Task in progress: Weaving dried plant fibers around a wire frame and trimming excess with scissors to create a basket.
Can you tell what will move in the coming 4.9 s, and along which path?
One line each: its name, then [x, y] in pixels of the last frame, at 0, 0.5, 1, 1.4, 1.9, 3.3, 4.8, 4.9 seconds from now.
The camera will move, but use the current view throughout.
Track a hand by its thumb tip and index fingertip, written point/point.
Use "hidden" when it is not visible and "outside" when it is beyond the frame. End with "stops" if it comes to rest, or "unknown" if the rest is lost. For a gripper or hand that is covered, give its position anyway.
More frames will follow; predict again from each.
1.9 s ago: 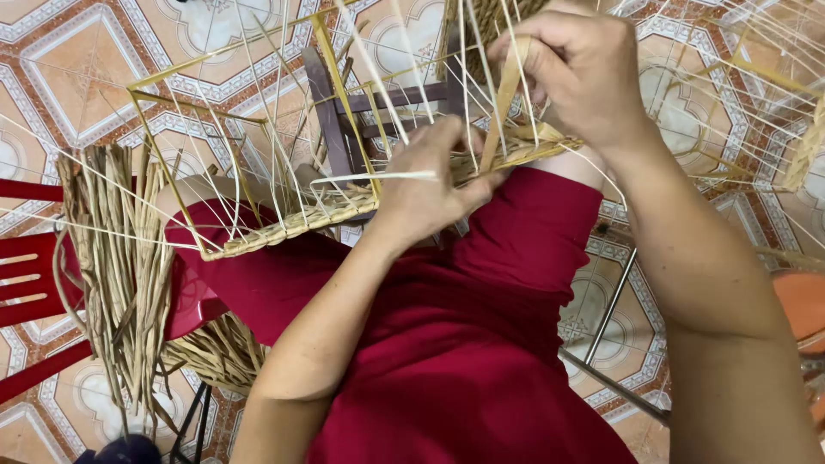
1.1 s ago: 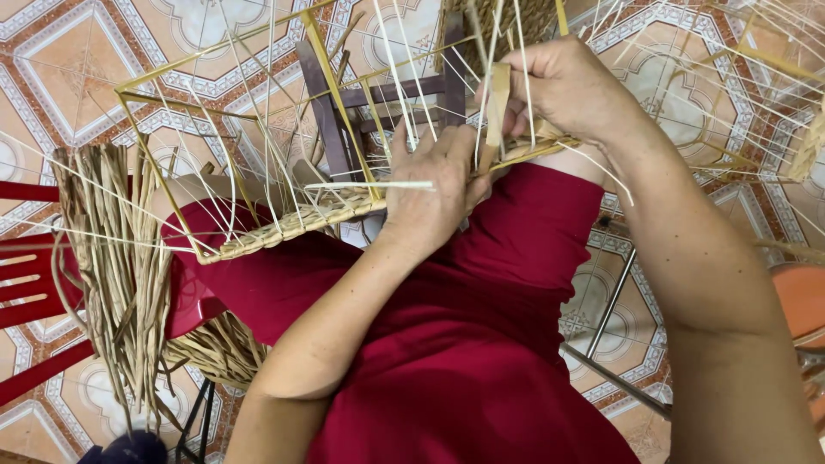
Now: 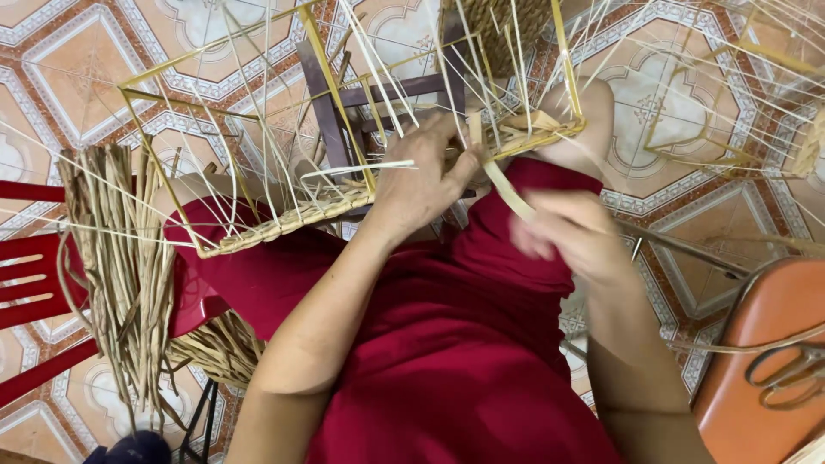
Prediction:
wire basket frame with woven base: [353, 134] [354, 139] [354, 146] [358, 149] [353, 151] [350, 146] [349, 153] [349, 155]
flat dried fiber strip: [508, 193] [497, 238] [533, 251] [516, 219] [492, 65] [494, 174] [501, 79] [482, 102]
left hand: [480, 149]/[464, 137] [485, 150]/[467, 156] [490, 170]/[486, 155] [478, 184]/[477, 176] [490, 140]/[481, 156] [473, 193]/[469, 181] [487, 168]/[478, 170] [481, 164]/[469, 165]
right hand: [537, 220]/[525, 238] [494, 199]/[487, 184] [556, 173]/[550, 158] [576, 146]/[556, 133] [576, 125]/[567, 102] [530, 165]/[522, 161] [560, 79]/[541, 82] [527, 118]/[508, 123]

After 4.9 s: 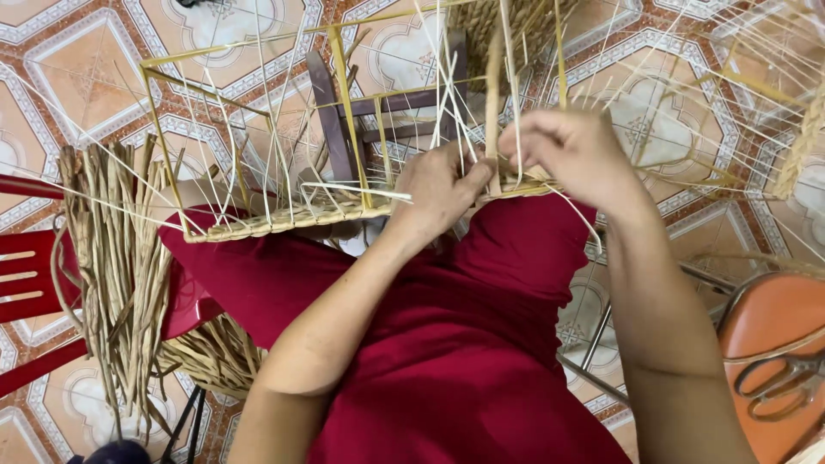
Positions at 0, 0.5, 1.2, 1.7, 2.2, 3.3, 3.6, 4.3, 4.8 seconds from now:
flat dried fiber strip: [492, 103] [508, 130] [511, 142] [498, 176] [553, 219] [507, 108] [519, 117] [524, 141] [523, 145]
left hand: [489, 163]/[477, 165] [503, 199]/[490, 148] [488, 194]/[482, 160] [498, 175]/[483, 169] [496, 180]/[474, 175] [501, 158]/[496, 153] [514, 149]/[522, 148] [515, 184]/[501, 166] [513, 189]/[505, 154]
right hand: [536, 120]/[518, 125] [521, 75]/[518, 84] [518, 126]/[501, 121] [543, 229]/[534, 216] [596, 252]/[602, 252] [540, 178]/[513, 189] [527, 117]/[509, 114] [542, 123]/[521, 116] [539, 126]/[521, 126]

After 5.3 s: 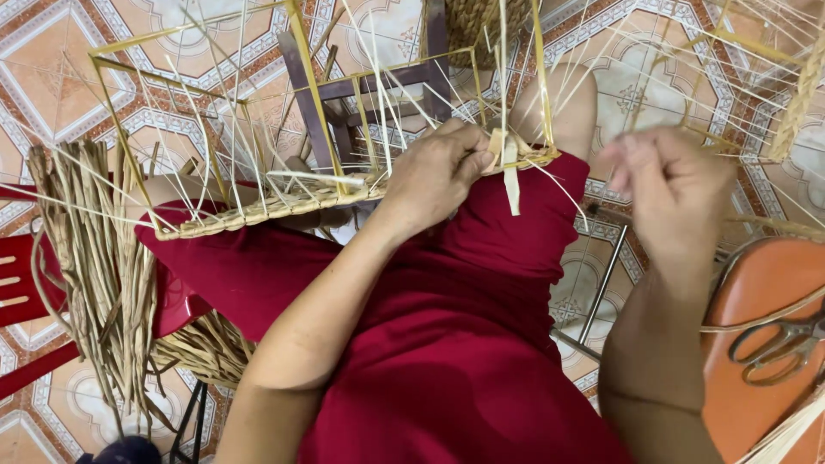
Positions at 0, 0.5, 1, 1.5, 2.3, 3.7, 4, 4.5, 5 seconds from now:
flat dried fiber strip: [509, 174] [530, 208] [511, 98] [511, 128] [514, 154] [500, 131] [524, 117] [519, 139] [520, 138]
left hand: [490, 154]/[476, 156] [490, 156]/[477, 141] [502, 155]/[479, 161] [510, 169]/[502, 146] [495, 181]/[492, 152] [508, 167]/[495, 160] [520, 153]/[513, 158] [525, 157]/[507, 155] [514, 172]/[505, 143]
right hand: [635, 145]/[609, 148] [547, 236]/[535, 255] [566, 211]/[528, 238] [518, 96]/[503, 92] [525, 131]/[512, 126] [529, 207]/[505, 218] [545, 138]/[538, 122] [531, 130]/[522, 117] [535, 129]/[524, 119]

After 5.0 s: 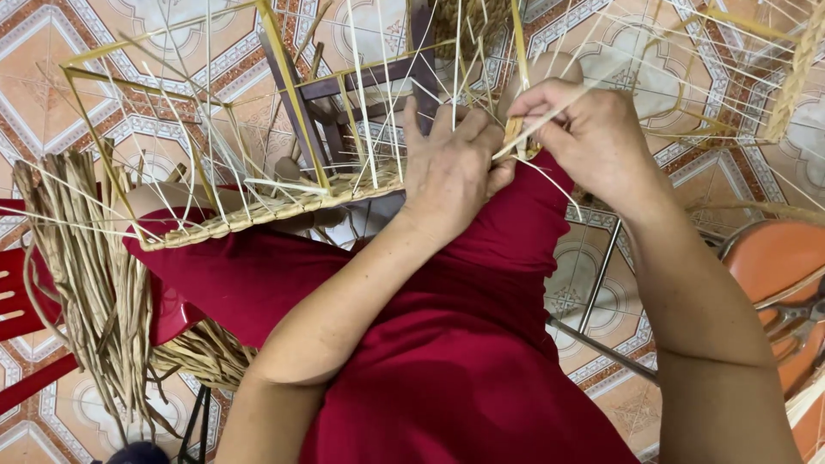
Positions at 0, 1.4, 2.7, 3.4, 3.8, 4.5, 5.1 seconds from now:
flat dried fiber strip: [512, 131] [512, 151] [526, 124] [521, 140] [517, 152] [521, 144] [537, 124]
left hand: [507, 166]/[497, 138] [495, 147]/[485, 151] [518, 151]/[504, 148] [508, 172]/[510, 123] [505, 173]/[497, 134] [512, 153]/[494, 150] [515, 163]/[506, 143]
right hand: [526, 122]/[515, 112] [515, 178]/[520, 170] [544, 107]/[522, 100] [532, 119]/[524, 111] [527, 139]/[527, 135] [526, 161]/[530, 157] [550, 114]/[572, 99]

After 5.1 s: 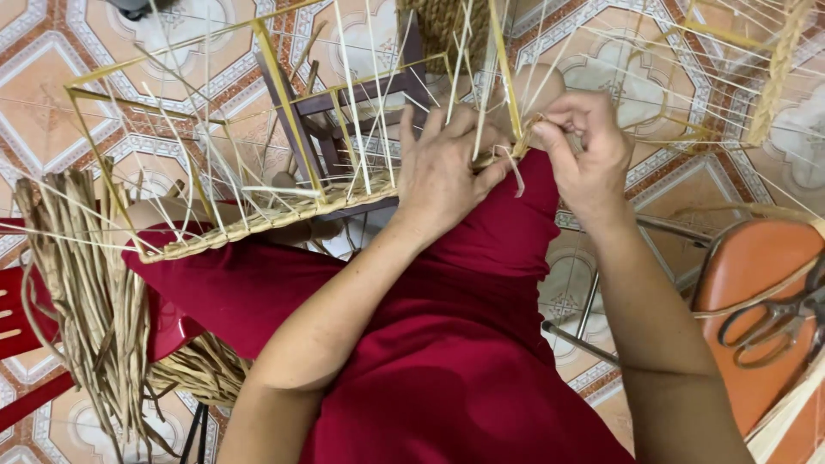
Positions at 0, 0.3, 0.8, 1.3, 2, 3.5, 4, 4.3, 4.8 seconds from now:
flat dried fiber strip: [530, 129] [523, 147] [520, 150] [518, 152] [509, 156] [516, 161] [520, 169] [526, 169] [531, 162]
left hand: [510, 168]/[500, 148] [510, 169]/[498, 149] [506, 169]/[497, 133] [504, 165]/[495, 130] [498, 170]/[488, 135] [501, 170]/[500, 156] [506, 168]/[499, 152] [510, 170]/[504, 151] [512, 176]/[509, 157]
right hand: [543, 120]/[563, 104] [532, 136]/[525, 125] [532, 136]/[523, 132] [519, 138]/[517, 135] [514, 152]/[514, 142] [511, 169]/[522, 161] [534, 178]/[542, 184] [537, 180]/[549, 159] [555, 157]/[561, 156]

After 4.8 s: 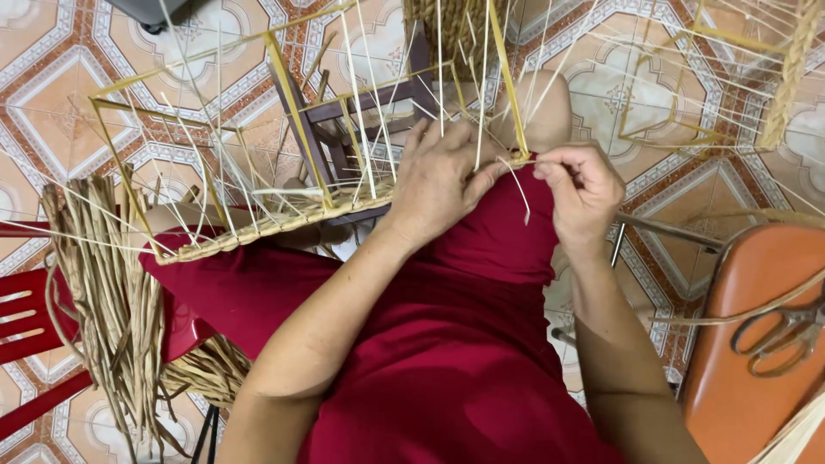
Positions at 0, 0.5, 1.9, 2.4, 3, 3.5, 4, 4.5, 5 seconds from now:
wire basket frame with woven base: [312, 153] [305, 151] [308, 140] [313, 152] [283, 169] [272, 181] [286, 174] [325, 148] [330, 194]
left hand: [504, 175]/[501, 156] [496, 177]/[503, 148] [446, 179]/[430, 163] [434, 189]/[431, 160] [276, 233]/[249, 219] [234, 262]/[203, 244] [210, 274]/[193, 255] [129, 229]/[104, 206] [196, 293]/[186, 285]
right hand: [547, 156]/[553, 155] [511, 138]/[510, 130] [493, 166]/[499, 130] [502, 159]/[503, 135] [325, 229]/[305, 198] [334, 220]/[325, 200] [283, 253]/[265, 213] [301, 243]/[296, 206] [356, 312]/[337, 294]

